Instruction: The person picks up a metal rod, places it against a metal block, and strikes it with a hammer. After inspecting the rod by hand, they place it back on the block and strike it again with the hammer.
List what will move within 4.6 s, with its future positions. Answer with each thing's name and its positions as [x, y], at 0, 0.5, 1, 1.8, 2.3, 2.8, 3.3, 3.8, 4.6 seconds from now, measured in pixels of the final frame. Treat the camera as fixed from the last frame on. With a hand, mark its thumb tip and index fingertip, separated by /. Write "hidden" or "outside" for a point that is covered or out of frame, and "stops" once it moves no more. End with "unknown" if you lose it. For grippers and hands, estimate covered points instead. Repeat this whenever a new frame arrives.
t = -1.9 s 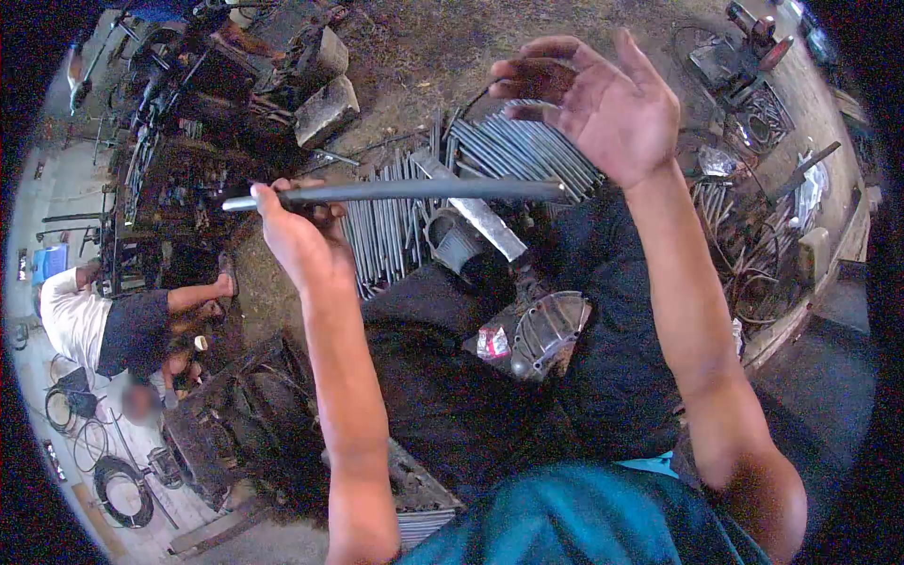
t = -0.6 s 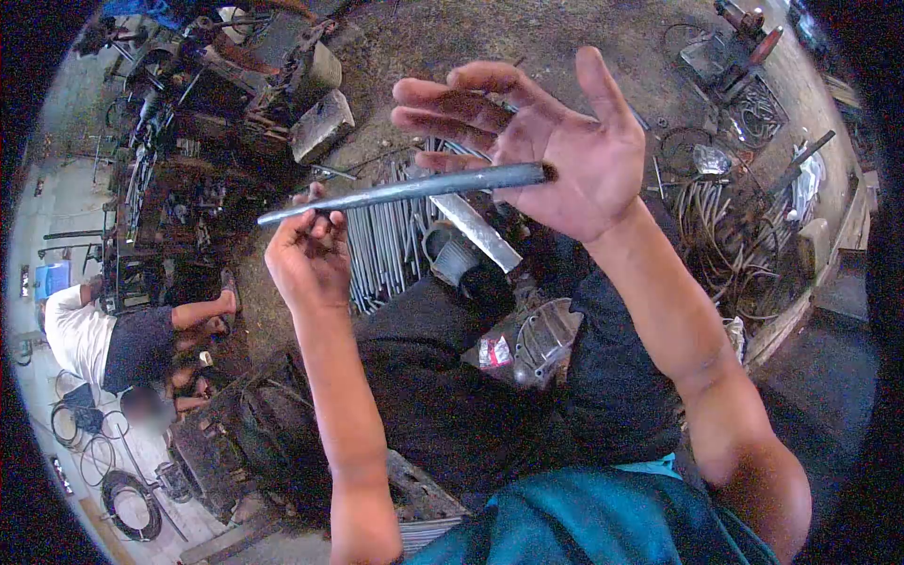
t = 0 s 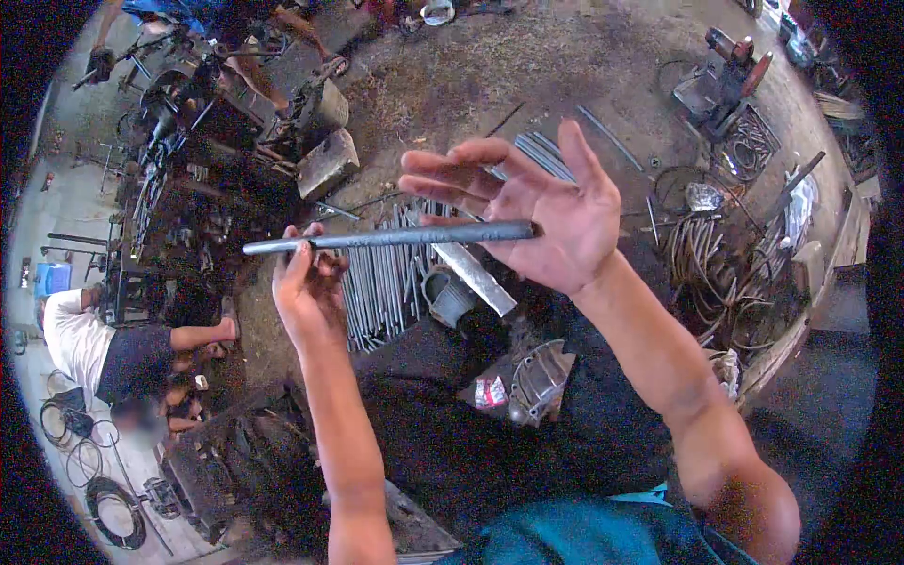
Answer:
grey metal rod: [388, 237] [383, 243] [378, 250] [385, 250] [387, 248] [371, 265] [387, 244] [400, 253] [370, 222]
left hand: [301, 244]/[293, 227] [280, 244]/[305, 244] [275, 245]/[288, 255] [296, 241]/[300, 243] [296, 244]/[287, 223] [325, 240]/[325, 229] [299, 240]/[304, 236] [301, 266]/[311, 248] [351, 222]/[355, 223]
right hand: [575, 115]/[458, 131] [583, 113]/[464, 129] [583, 117]/[459, 140] [583, 115]/[460, 137] [588, 109]/[468, 127] [591, 108]/[478, 121] [588, 114]/[478, 128] [583, 113]/[485, 117] [402, 294]/[395, 273]

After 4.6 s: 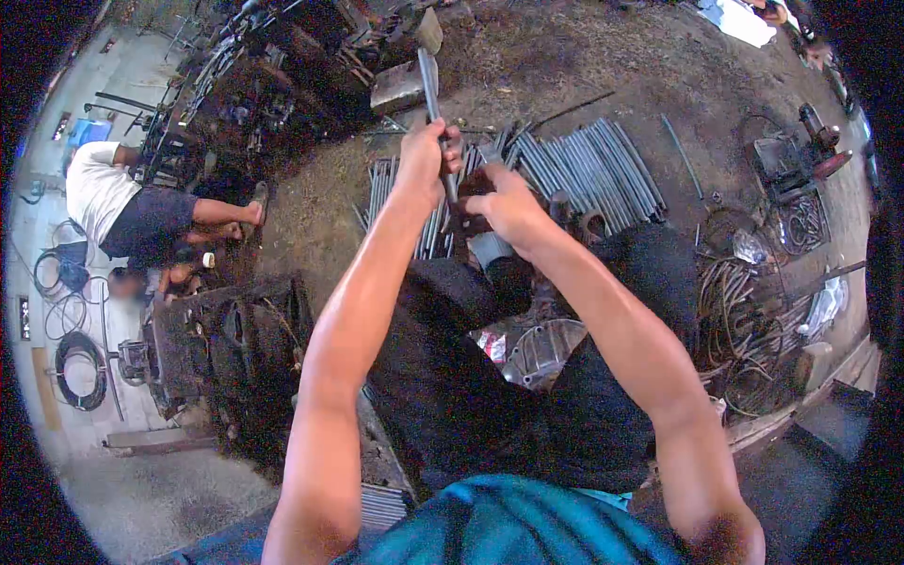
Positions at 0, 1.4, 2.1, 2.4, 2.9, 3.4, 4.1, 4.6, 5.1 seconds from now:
grey metal rod: [441, 141] [572, 123] [640, 151] [644, 163] [644, 163] [644, 163] hidden hidden hidden
grey metal rod: [684, 155] [684, 155] [684, 155] [684, 155] [684, 155] [678, 154] [693, 123] [623, 53] [593, 208]
left hand: [440, 119]/[443, 122] [576, 118]/[559, 108] [665, 136]/[649, 125] [681, 171]/[675, 168] [672, 194]/[672, 194] [676, 192]/[675, 192] [664, 125]/[654, 118] [662, 112]/[643, 125] [615, 193]/[605, 237]
right hand: [468, 200]/[466, 180] [553, 137]/[552, 135] [657, 154]/[658, 159] [692, 188]/[692, 187] [702, 190]/[704, 190] [691, 195]/[694, 193] [699, 100]/[712, 111] [768, 4]/[764, 38] [680, 68]/[653, 91]

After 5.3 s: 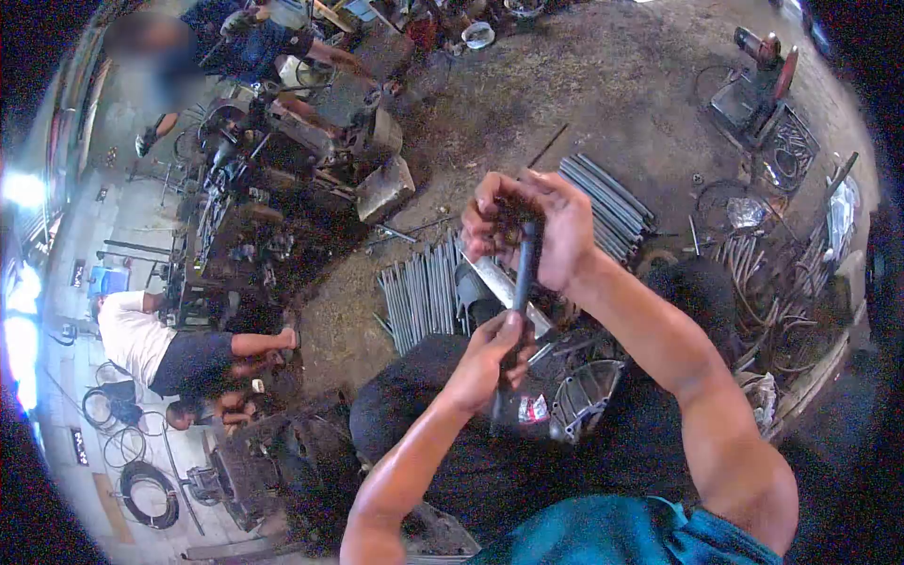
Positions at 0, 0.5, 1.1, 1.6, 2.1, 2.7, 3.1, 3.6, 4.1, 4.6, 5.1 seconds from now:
grey metal rod: [516, 318] [495, 331] [496, 333] [494, 334] [493, 339] [496, 339] [495, 336] [488, 335] [483, 321] [483, 325] [496, 329]
left hand: [516, 309]/[527, 334] [482, 318]/[504, 348] [494, 328]/[505, 336] [508, 338]/[487, 344] [514, 346]/[472, 335] [509, 349]/[488, 351] [504, 335]/[493, 351] [487, 328]/[495, 349] [481, 322]/[490, 330] [477, 321]/[489, 333] [495, 329]/[497, 341]
right hand: [538, 162]/[496, 206] [524, 155]/[445, 199] [536, 153]/[457, 203] [531, 156]/[454, 206] [524, 156]/[451, 207] [536, 144]/[462, 188] [546, 138]/[472, 173] [539, 141]/[465, 179] [525, 125]/[453, 170] [509, 149]/[453, 190] [537, 158]/[457, 189]

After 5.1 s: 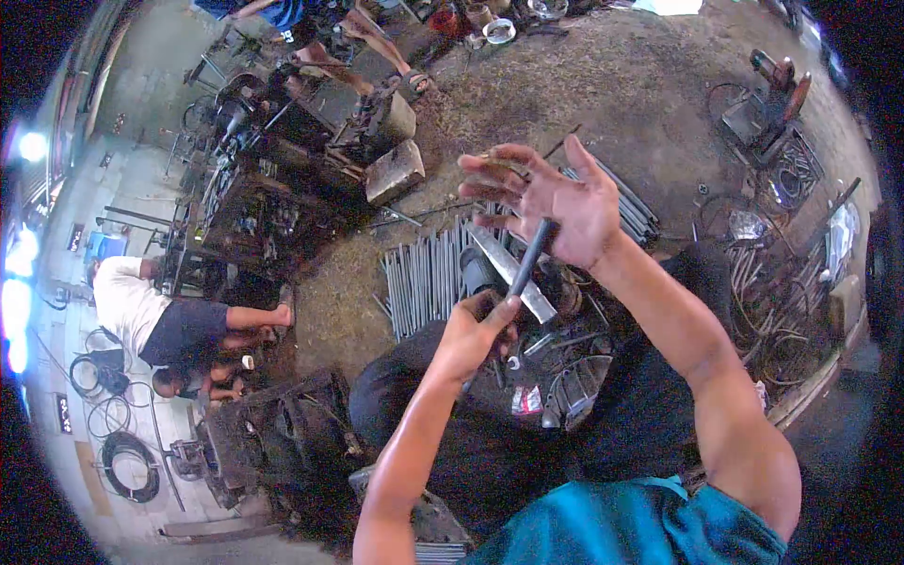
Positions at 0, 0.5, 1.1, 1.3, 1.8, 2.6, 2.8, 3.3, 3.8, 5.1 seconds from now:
grey metal rod: [510, 304] [550, 337] [564, 373] [555, 385] [544, 370] [546, 356] [547, 360] [549, 364] [505, 321] [471, 304]
left hand: [514, 299]/[513, 313] [558, 313]/[561, 346] [568, 350]/[576, 373] [565, 363]/[564, 378] [545, 319]/[550, 319] [554, 304]/[558, 299] [557, 315]/[560, 312] [557, 377]/[554, 377] [514, 318]/[517, 313] [439, 302]/[449, 300]
right hand: [573, 135]/[499, 153] [660, 141]/[561, 121] unknown

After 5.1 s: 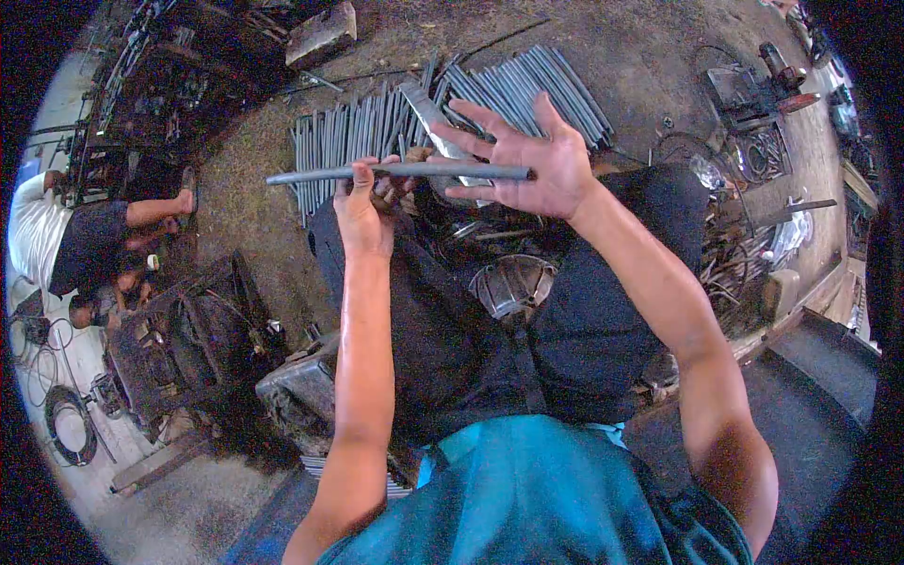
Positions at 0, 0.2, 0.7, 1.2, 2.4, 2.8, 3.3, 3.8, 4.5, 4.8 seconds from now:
grey metal rod: [401, 169] [401, 170] [404, 174] [404, 177] [408, 174] [413, 172] [414, 170] [422, 168] [409, 202] [423, 207]
left hand: [358, 163]/[371, 162] [357, 163]/[371, 162] [369, 159]/[373, 159] [374, 174]/[367, 156] [376, 169]/[374, 155] [380, 156]/[404, 154] [381, 156]/[405, 157] [394, 160]/[409, 156] [385, 162]/[404, 179] [405, 167]/[425, 198]
right hand: [544, 87]/[454, 107] [544, 87]/[452, 108] [549, 85]/[454, 106] [547, 83]/[458, 98] [551, 81]/[461, 96] [553, 84]/[463, 99] [550, 84]/[461, 107] [542, 73]/[451, 114] [494, 111]/[502, 120] [509, 121]/[511, 141]

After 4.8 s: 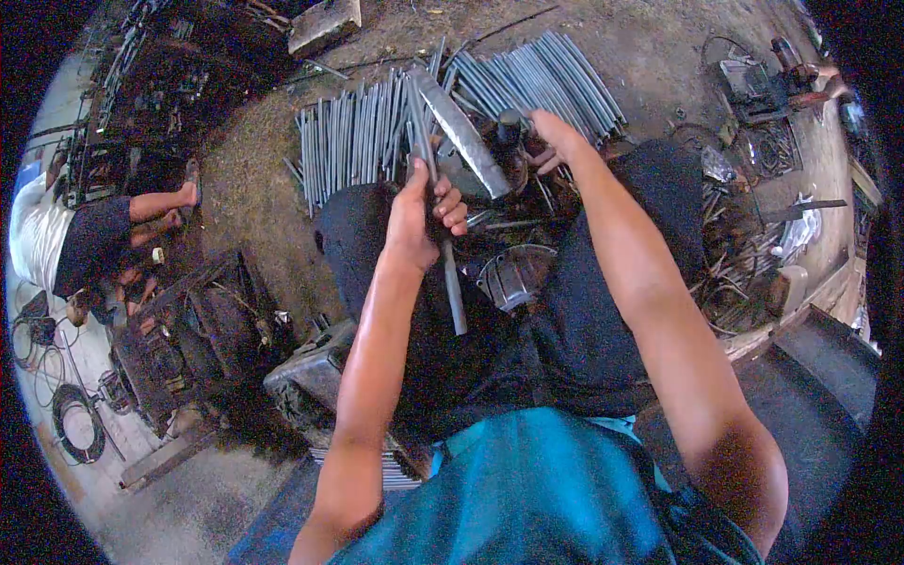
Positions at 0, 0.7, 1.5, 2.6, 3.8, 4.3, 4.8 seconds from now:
grey metal rod: [436, 201] [457, 233] [477, 249] [474, 250] [479, 252] [485, 275] [489, 265]
hammer with dark handle: [517, 145] [519, 149] [528, 141] [498, 142] [510, 134] [517, 131] [530, 161]
left hand: [417, 159]/[439, 191] [450, 194]/[467, 229] [472, 208]/[487, 242] [473, 218]/[477, 224] [479, 193]/[497, 210] [479, 211]/[501, 220] [482, 212]/[502, 215]
right hand: [523, 110]/[524, 130] [514, 115]/[509, 127] [513, 130]/[510, 128] [499, 147]/[479, 112] [510, 151]/[509, 115] [511, 149]/[520, 112] [527, 180]/[531, 152]

